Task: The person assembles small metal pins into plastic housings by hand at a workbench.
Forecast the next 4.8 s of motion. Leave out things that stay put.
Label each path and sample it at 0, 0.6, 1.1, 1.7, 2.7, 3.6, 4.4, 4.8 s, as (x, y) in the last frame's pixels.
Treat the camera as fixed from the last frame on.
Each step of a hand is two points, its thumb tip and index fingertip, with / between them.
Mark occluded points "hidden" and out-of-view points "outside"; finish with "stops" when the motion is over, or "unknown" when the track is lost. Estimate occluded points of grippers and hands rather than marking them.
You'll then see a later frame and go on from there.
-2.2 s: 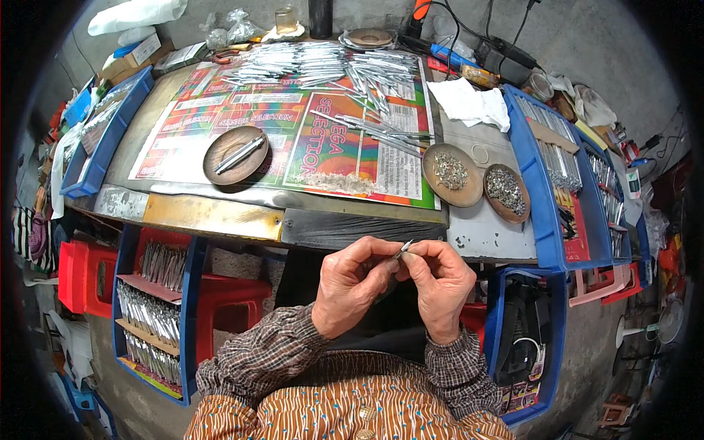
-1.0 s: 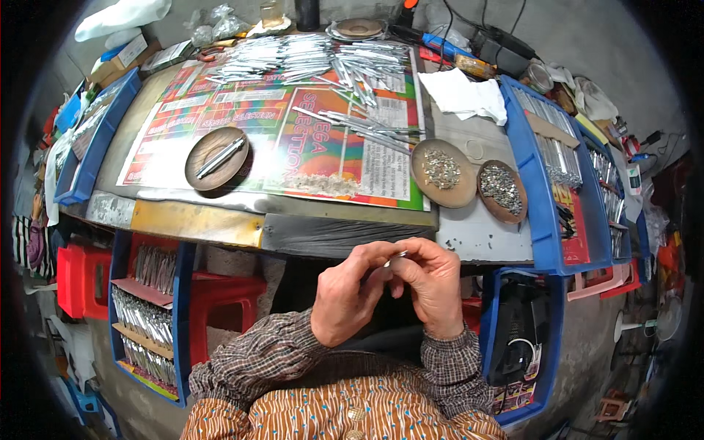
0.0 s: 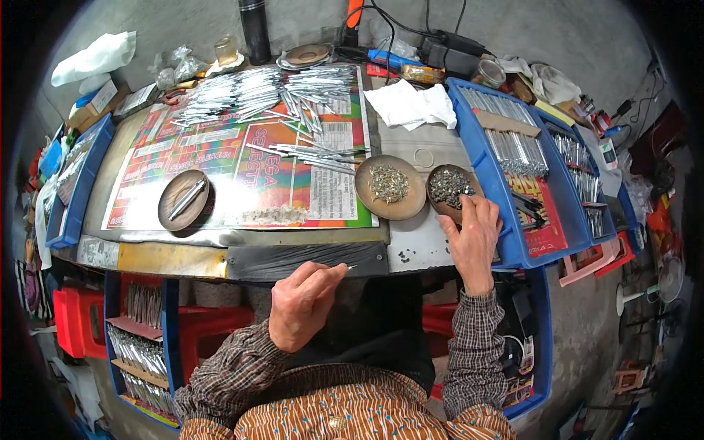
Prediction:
slim silver metal rod: (344, 269) (352, 267) (349, 265) (340, 266) (335, 288) (334, 292) (330, 296) (324, 290)
left hand: (329, 282)/(342, 270) (336, 277)/(345, 268) (332, 276)/(344, 265) (330, 277)/(338, 266) (330, 295)/(335, 282) (327, 299)/(333, 288) (328, 300)/(336, 287) (326, 299)/(331, 286)
right hand: (444, 219)/(461, 198) (448, 225)/(458, 206) (452, 224)/(456, 216) (380, 261)/(382, 254) (339, 289)/(348, 276) (342, 292)/(348, 287) (330, 291)/(352, 248) (328, 290)/(342, 286)

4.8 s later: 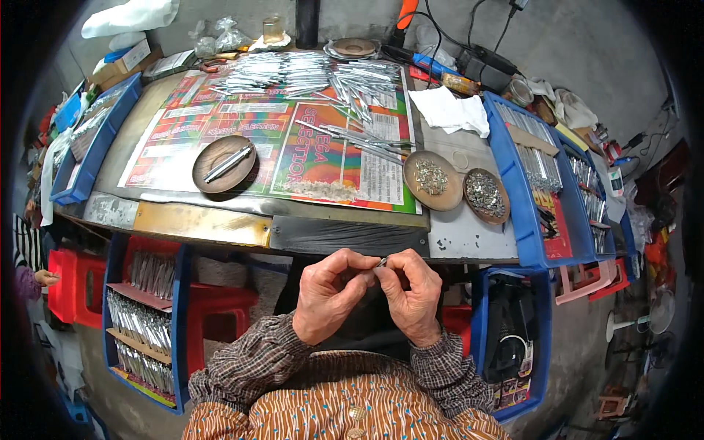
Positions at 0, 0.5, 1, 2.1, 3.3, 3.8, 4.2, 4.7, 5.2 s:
slim silver metal rod: (376, 265) (354, 253) (365, 235) (372, 259) (246, 151) (232, 167) stops
left hand: (370, 277)/(377, 264) (337, 263)/(350, 253) (345, 251)/(360, 239) (355, 267)/(362, 256) (237, 157)/(241, 154) (281, 188)/(286, 183) (318, 177)/(320, 173) (364, 160)/(369, 156) (367, 162)/(366, 158)
right hand: (373, 269)/(387, 266) (397, 247)/(407, 254) (400, 242)/(408, 249) (371, 258)/(383, 264) (430, 222)/(437, 219) (427, 213)/(435, 192) (429, 212)/(433, 202) (434, 215)/(437, 210) (434, 215)/(438, 212)

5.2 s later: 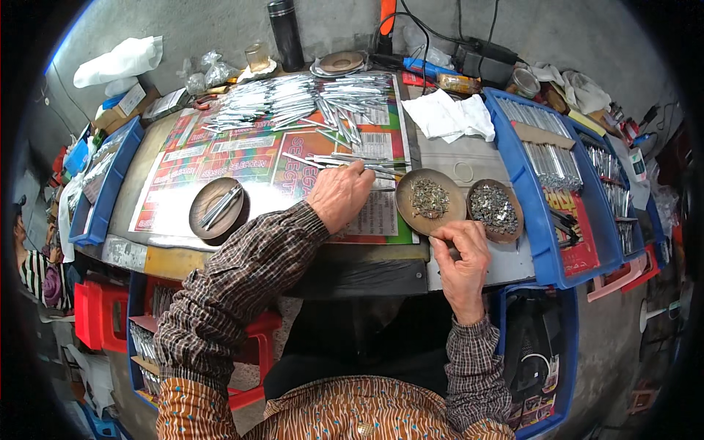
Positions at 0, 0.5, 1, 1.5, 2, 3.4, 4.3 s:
slim silver metal rod: (376, 189) (367, 238) (380, 300) (377, 302) (379, 300) (378, 309) (379, 275)
left hand: (362, 186)/(361, 182) (354, 244)/(356, 234) (370, 312)/(374, 300) (369, 315)/(372, 301) (369, 315)/(372, 301) (376, 309)/(383, 292) (364, 286)/(380, 273)
right hand: (436, 239)/(439, 236) (420, 265)/(424, 261) (396, 293)/(402, 288) (396, 296)/(400, 292) unknown

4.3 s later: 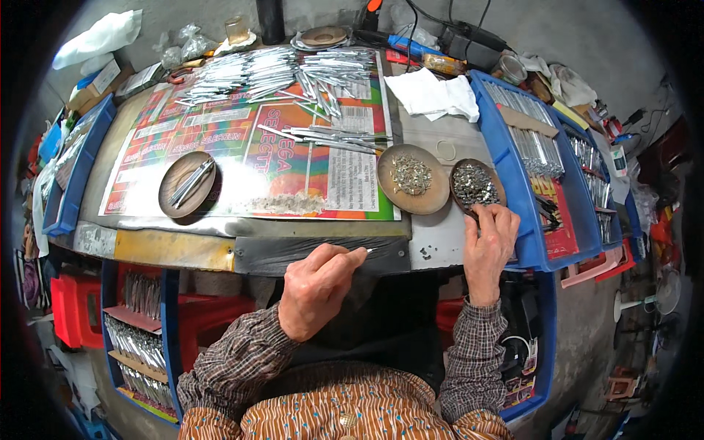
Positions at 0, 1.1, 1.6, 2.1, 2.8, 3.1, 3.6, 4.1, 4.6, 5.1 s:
slim silver metal rod: (363, 253) (366, 283) (365, 285) (362, 285) (357, 282) (356, 281) (359, 283) (330, 274) (335, 248) (365, 261)
left hand: (345, 266)/(363, 252) (356, 291)/(365, 276) (355, 294)/(363, 281) (347, 293)/(354, 286) (342, 288)/(354, 278) (345, 290)/(355, 277) (346, 292)/(355, 282) (316, 282)/(325, 272) (320, 265)/(328, 257) (344, 267)/(353, 260)
right hand: (469, 220)/(477, 205) (369, 288)/(376, 280) (368, 285)/(383, 275) (364, 289)/(381, 278) (362, 283)/(370, 275) (358, 282)/(369, 275) (377, 262)/(396, 227) (388, 252)/(402, 230) (386, 246)/(391, 241) (371, 271)/(380, 263)

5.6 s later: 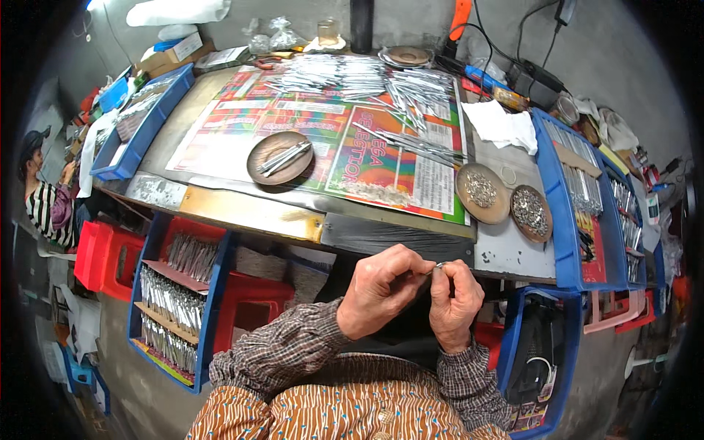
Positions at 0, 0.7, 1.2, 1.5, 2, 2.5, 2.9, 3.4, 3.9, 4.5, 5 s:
slim silver metal rod: (433, 266) (298, 149) (300, 148) (305, 145) (286, 162) (286, 162) (286, 162) (286, 162) (286, 162) hidden hidden
slim silver metal rod: hidden hidden hidden hidden hidden hidden (433, 161) (418, 170) (409, 179) (427, 249) (432, 264)
slim silver metal rod: hidden hidden hidden hidden hidden hidden hidden (426, 171) (417, 180) stops
left hand: (418, 278)/(426, 265) (294, 164)/(296, 160) (290, 157)/(295, 151) (300, 155)/(304, 153) (355, 184)/(359, 179) (381, 179)/(384, 174) (413, 161)/(415, 156) (413, 169)/(413, 164) (404, 180)/(403, 171) (424, 255)/(428, 241) (429, 272)/(435, 258)
right hand: (430, 268)/(438, 271) (451, 245)/(458, 246) (480, 225)/(488, 211) (470, 220)/(484, 200) (475, 225)/(485, 205) (474, 227)/(480, 211) (478, 225)/(482, 220) (480, 228)/(484, 225) (472, 245)/(477, 241) (446, 262)/(450, 255) (440, 266)/(442, 262)

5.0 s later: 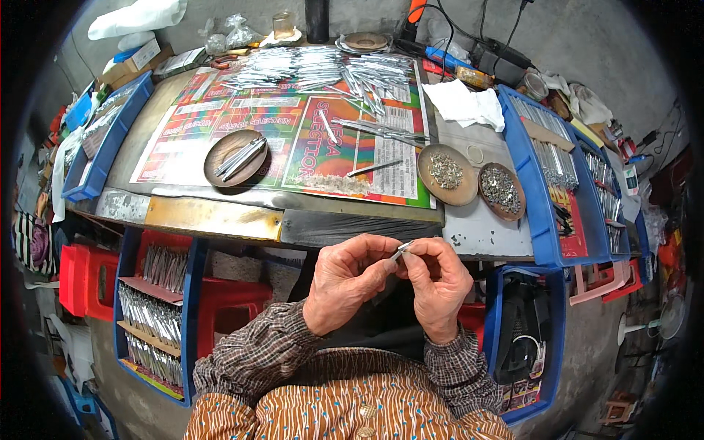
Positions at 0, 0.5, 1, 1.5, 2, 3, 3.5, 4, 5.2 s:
slim silver metal rod: (398, 253) (398, 253) (401, 253) (412, 255) (406, 241) (407, 258) (406, 265) stops
left hand: (395, 262)/(400, 246) (395, 264)/(400, 247) (397, 266)/(403, 248) (398, 261)/(411, 246) (385, 252)/(405, 241) (395, 268)/(405, 253) (395, 277)/(404, 263) (384, 274)/(391, 266) (385, 276)/(394, 265)
right hand: (407, 255)/(408, 250) (408, 255)/(412, 250) (407, 252)/(408, 248) (409, 255)/(408, 245) (493, 223)/(503, 208) (409, 267)/(418, 259) (406, 271)/(417, 260) (409, 266)/(428, 257) (396, 262)/(415, 227)

